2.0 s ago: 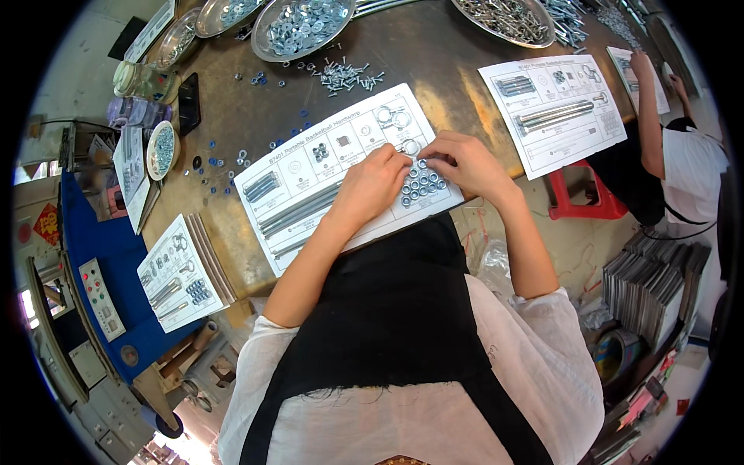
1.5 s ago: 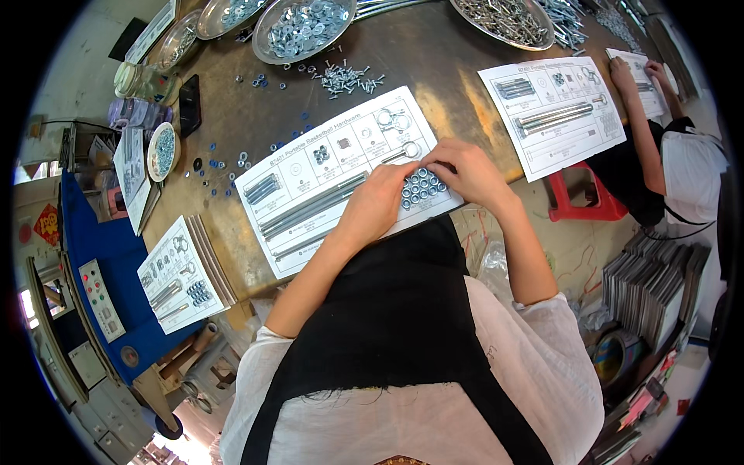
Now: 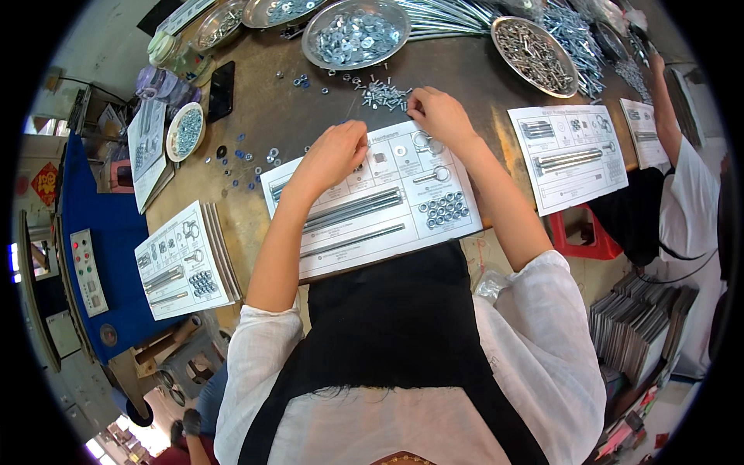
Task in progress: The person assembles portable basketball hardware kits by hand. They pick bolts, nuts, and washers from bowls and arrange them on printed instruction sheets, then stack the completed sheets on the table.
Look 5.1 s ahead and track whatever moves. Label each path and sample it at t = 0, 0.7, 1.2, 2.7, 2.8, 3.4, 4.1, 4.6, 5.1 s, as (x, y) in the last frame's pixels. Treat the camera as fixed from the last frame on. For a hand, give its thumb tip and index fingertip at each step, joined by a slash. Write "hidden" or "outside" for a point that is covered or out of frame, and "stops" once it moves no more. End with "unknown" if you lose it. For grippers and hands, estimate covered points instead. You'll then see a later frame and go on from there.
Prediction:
bunch of small screws: (407, 99) (393, 154) (376, 143) (379, 154) stops
left hand: (364, 151)/(363, 142) (377, 157)/(376, 149) (371, 134)/(371, 129) (377, 153)/(372, 150) (377, 154)/(373, 153) (374, 153)/(369, 153) (357, 138)/(352, 137) (377, 146)/(380, 130) (378, 158)/(384, 140)
right hand: (412, 111)/(416, 109) (398, 162)/(402, 154) (382, 154)/(385, 150) (386, 166)/(390, 158) stops

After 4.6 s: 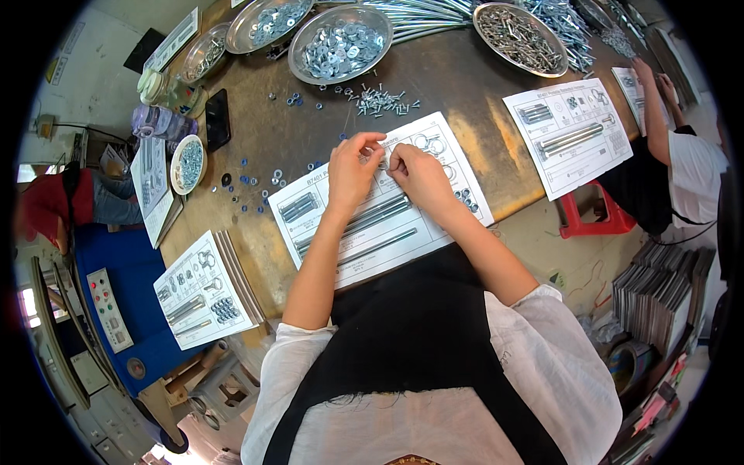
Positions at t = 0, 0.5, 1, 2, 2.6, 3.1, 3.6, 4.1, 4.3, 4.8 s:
stack of flat washers: hidden hidden hidden hidden hidden (326, 52) (366, 116) (346, 201) (359, 263) (358, 249)
left hand: (380, 154)/(380, 138) (383, 165)/(386, 147) (365, 161)/(367, 155) (362, 166)/(363, 157) (277, 243)/(278, 236) (285, 228)/(285, 219) (308, 231)/(307, 222) (347, 217)/(338, 201) (349, 274)/(354, 255) (349, 258)/(337, 242)
right hand: (393, 171)/(398, 166) (395, 171)/(400, 167) (391, 172)/(395, 166) (383, 123)/(379, 117) (324, 70)/(329, 57) (320, 57)/(332, 46) (359, 97)/(349, 93) (348, 195)/(328, 194) (366, 269)/(348, 259) (354, 266)/(340, 245)

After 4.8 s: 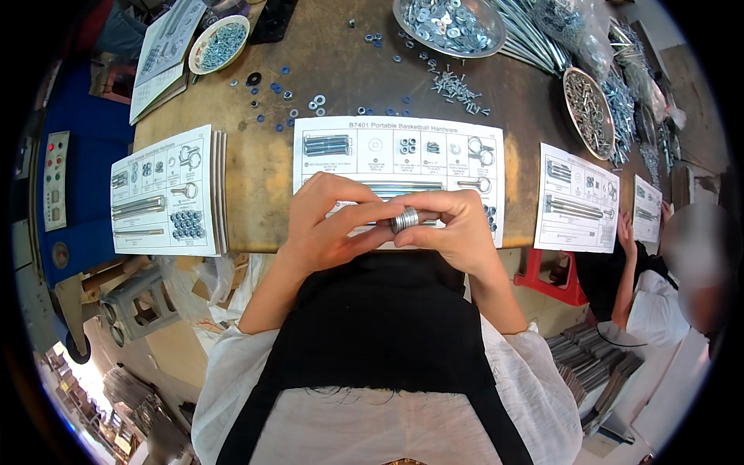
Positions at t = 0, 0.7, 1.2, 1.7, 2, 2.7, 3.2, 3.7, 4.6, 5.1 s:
printed hardware kit sheet: (399, 179) (399, 179) (399, 179) (399, 179) (399, 179) (399, 179) (401, 184) (393, 177) (175, 195) (169, 201)
stack of flat washers: (406, 220) (390, 220) (410, 192) (426, 178) (455, 165) hidden hidden hidden hidden hidden
left hand: (385, 224)/(397, 204) (371, 142)/(371, 130) (396, 198)/(407, 179) (375, 173)/(374, 155) (368, 158)/(361, 145) (357, 163)/(355, 160) (287, 193)/(284, 187) (276, 213)/(277, 198) (110, 225)/(111, 214) (111, 220)/(113, 208)
right hand: (391, 235)/(384, 206) (380, 235)/(369, 216) (395, 203)/(388, 182) (413, 185)/(403, 170) (445, 168)/(434, 153) (514, 168)/(509, 160) (505, 166)/(497, 176) (514, 148)/(513, 165) (235, 143)/(243, 150) (212, 163)/(217, 170)

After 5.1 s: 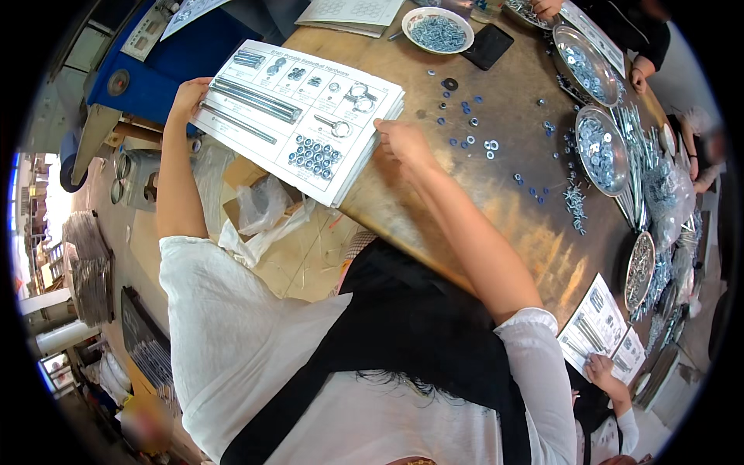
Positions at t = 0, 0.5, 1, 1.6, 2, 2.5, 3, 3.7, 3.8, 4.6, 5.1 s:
printed hardware kit sheet: (592, 325) (592, 325) (592, 325) (570, 314) (562, 307) (505, 250) (501, 236) stops
stack of flat washers: hidden hidden hidden hidden hidden hidden hidden (534, 301) (541, 302) (533, 286) (530, 281)
small stack of flat washers: hidden hidden hidden hidden hidden hidden hidden hidden hidden (528, 257) (513, 192)
left hand: (208, 87)/(217, 78) (183, 109)/(183, 99) (447, 247)/(454, 244) (563, 315)/(565, 304) (527, 296)/(534, 287) (411, 197)/(418, 194) (459, 219)/(462, 217) (523, 305)/(547, 294) (531, 300)/(557, 295) (522, 259)/(536, 243) (505, 198)/(518, 190)
right hand: (375, 121)/(378, 131) (371, 123)/(367, 130) (589, 253)/(582, 244) (595, 366)/(599, 359) (581, 359)/(586, 351) (548, 316)/(552, 304) (566, 303)/(573, 281) (530, 310)/(534, 291) (536, 307)/(543, 289) (532, 293)/(533, 277) (528, 287)/(528, 271)

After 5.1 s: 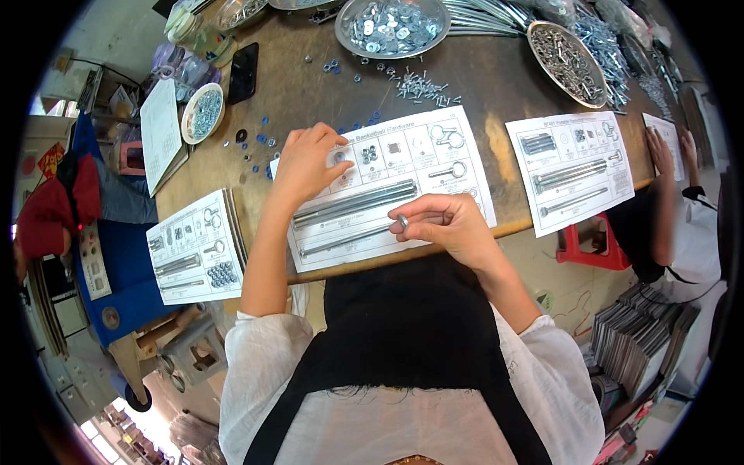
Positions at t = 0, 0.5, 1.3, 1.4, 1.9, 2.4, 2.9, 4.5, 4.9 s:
stack of flat washers: (402, 221) (362, 198) (318, 199) (323, 196) (317, 172) (331, 172) (342, 170) stops
left hand: (343, 166)/(345, 149) (363, 204)/(353, 186) (324, 209)/(312, 192) (329, 203)/(317, 188) (328, 181)/(314, 164) (338, 179)/(325, 152) (342, 184)/(335, 165) (309, 70)/(307, 58) (347, 70)/(351, 54)
right hand: (402, 231)/(391, 215) (366, 193)/(356, 190) (374, 50)/(377, 46) (379, 44)/(380, 42) (347, 116)/(347, 110) (366, 147)/(360, 133) (398, 171)/(388, 169) (370, 76)/(365, 54) (365, 80)/(356, 58)

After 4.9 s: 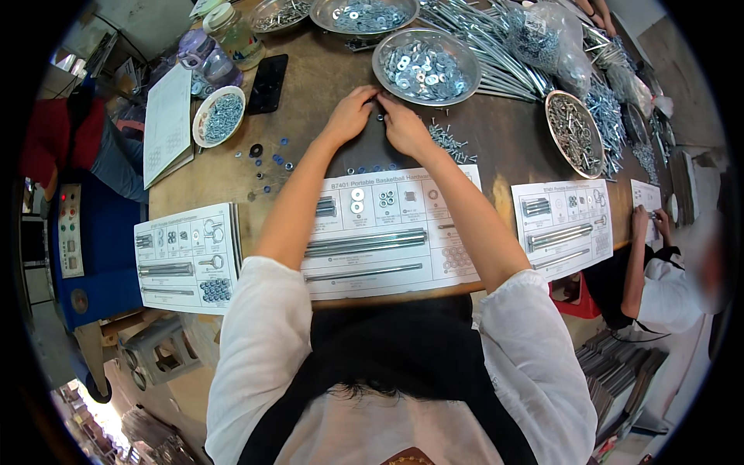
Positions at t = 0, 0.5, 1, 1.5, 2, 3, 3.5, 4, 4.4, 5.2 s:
row of lock nuts: hidden (353, 139) (369, 144) (369, 144) (352, 142) (361, 139) (415, 208) (470, 259) (453, 264) (453, 264)
left hand: (372, 105)/(378, 89) (333, 140)/(331, 137) (372, 169)/(370, 155) (369, 183)/(372, 177) (339, 152)/(338, 133) (345, 142)/(346, 132) (405, 212)/(408, 198) (451, 268)/(456, 256) (286, 157)/(284, 152) (400, 132)/(421, 119)
right hand: (388, 119)/(383, 95) (369, 148)/(370, 128) (387, 148)/(370, 150) (628, 122)/(613, 113) (370, 153)/(369, 135) (374, 143)/(380, 129) (469, 220)/(468, 207) (471, 262)/(470, 251) (448, 209)/(440, 200) (384, 146)/(387, 142)

